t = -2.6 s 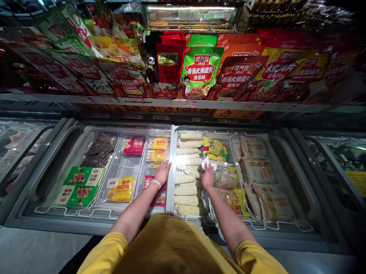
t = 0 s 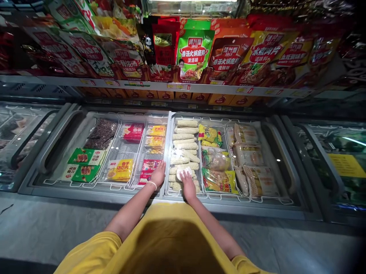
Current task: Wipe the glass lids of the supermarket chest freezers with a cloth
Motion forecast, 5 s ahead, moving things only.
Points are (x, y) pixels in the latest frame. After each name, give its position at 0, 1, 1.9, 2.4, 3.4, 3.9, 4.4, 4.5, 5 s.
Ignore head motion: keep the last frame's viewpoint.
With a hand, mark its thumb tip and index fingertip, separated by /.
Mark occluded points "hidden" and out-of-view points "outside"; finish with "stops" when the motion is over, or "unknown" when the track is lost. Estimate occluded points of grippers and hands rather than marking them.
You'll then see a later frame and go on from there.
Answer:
white cloth: (183, 174) (180, 179) (183, 177) (183, 177) (194, 173) (189, 175) (176, 183) (180, 182) (188, 176)
left hand: (163, 174)/(166, 163) (162, 178)/(166, 166) (162, 178)/(166, 166) (162, 182)/(166, 169) stops
right hand: (187, 183)/(181, 172) (190, 186)/(180, 178) (187, 186)/(181, 178) (189, 188)/(179, 179) (195, 186)/(188, 175) (192, 188)/(184, 175) (185, 190)/(176, 182) (188, 190)/(178, 182) (192, 188)/(183, 177)

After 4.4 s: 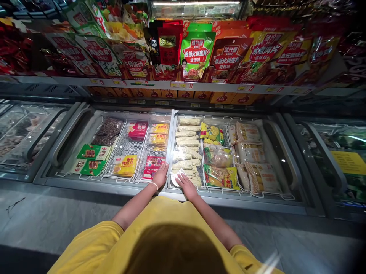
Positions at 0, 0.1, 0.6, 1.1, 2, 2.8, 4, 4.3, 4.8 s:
white cloth: (178, 177) (182, 176) (190, 171) (197, 160) (191, 156) (189, 148) (186, 138) (180, 139) (179, 139)
left hand: (165, 177)/(169, 164) (165, 177)/(169, 164) (165, 177)/(169, 164) (165, 175)/(168, 164) (165, 163)/(169, 153) (168, 152)/(170, 143) (167, 148)/(169, 140) stops
right hand: (187, 184)/(178, 176) (190, 184)/(180, 177) (193, 182)/(185, 172) (196, 172)/(192, 160) (191, 165)/(187, 156) (190, 157)/(186, 146) (186, 146)/(183, 138) (182, 146)/(176, 138) (181, 145)/(177, 138)

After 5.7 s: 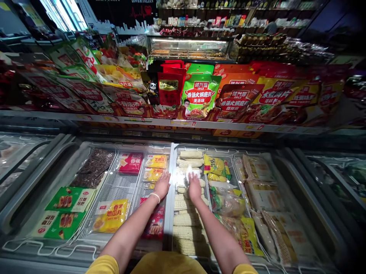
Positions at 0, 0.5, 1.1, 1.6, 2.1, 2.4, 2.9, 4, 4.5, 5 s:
white cloth: (192, 174) (185, 170) (180, 170) (176, 213) (186, 244) (166, 246) (152, 218) (131, 219) (134, 216) (140, 211)
left hand: (168, 184)/(170, 174) (168, 181)/(171, 171) (167, 182)/(171, 172) (160, 214)/(165, 198) (155, 248)/(161, 231) (138, 249)/(142, 228) (112, 243)/(120, 219) (116, 231)/(125, 210) (116, 226)/(123, 204) (116, 226)/(122, 204)
right hand: (193, 185)/(189, 173) (189, 180)/(184, 169) (185, 177)/(177, 168) (187, 222)/(175, 211) (195, 264)/(182, 248) (178, 268)/(167, 247) (153, 242)/(146, 223) (141, 233)/(132, 218) (141, 232)/(131, 218) (143, 230)/(134, 213)

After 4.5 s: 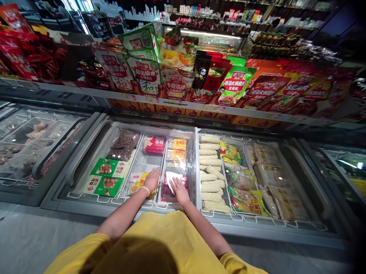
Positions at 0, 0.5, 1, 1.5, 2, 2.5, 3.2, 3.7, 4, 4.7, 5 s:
white cloth: (172, 179) (176, 176) (182, 170) (180, 172) (172, 178) (188, 172) (188, 168) (186, 161) (189, 157) (180, 154) (185, 152)
left hand: (159, 185)/(162, 171) (159, 185)/(161, 170) (159, 186)/(161, 170) (158, 185)/(161, 170) (158, 185)/(161, 170) (159, 185)/(161, 170) (159, 182)/(162, 168) (161, 174)/(164, 161) (163, 169)/(165, 156) (165, 165)/(167, 152) (165, 165)/(167, 152)
right hand: (179, 191)/(171, 180) (181, 189)/(173, 177) (185, 185)/(177, 174) (183, 187)/(177, 175) (180, 189)/(171, 178) (188, 187)/(182, 173) (186, 182)/(182, 169) (187, 174)/(181, 162) (189, 169)/(184, 159) (185, 165)/(178, 156) (187, 163)/(181, 153)

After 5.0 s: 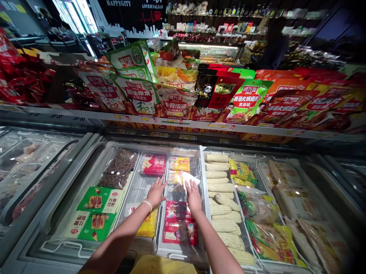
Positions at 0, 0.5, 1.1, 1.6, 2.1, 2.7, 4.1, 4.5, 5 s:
white cloth: (189, 180) (183, 180) (193, 175) (192, 173) (176, 176) (181, 178) (188, 178) (185, 174) (191, 173)
left hand: (165, 199)/(168, 180) (164, 199)/(168, 180) (164, 188)/(166, 173) stops
right hand: (193, 196)/(185, 181) (192, 196)/(182, 182) (194, 190)/(187, 176) (193, 189)/(187, 175) (184, 189)/(176, 178) (191, 191)/(180, 180) (194, 193)/(183, 181) (190, 189)/(181, 178) (194, 188)/(186, 177)

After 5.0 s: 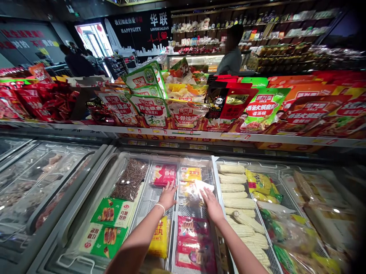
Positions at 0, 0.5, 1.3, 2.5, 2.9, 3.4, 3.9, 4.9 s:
white cloth: (203, 187) (203, 185) (189, 188) (189, 183) (190, 180) (192, 179) (192, 178) (203, 171)
left hand: (175, 204)/(177, 186) (175, 204)/(177, 186) (175, 204)/(177, 186) (175, 204)/(177, 186) (176, 200)/(177, 184) (174, 197)/(175, 179) unknown
right hand: (209, 205)/(198, 191) (208, 204)/(198, 190) (199, 201)/(188, 190) (200, 195)/(189, 185) (198, 193)/(188, 183) (201, 192)/(191, 182) (200, 189)/(190, 181) (205, 183)/(198, 174)

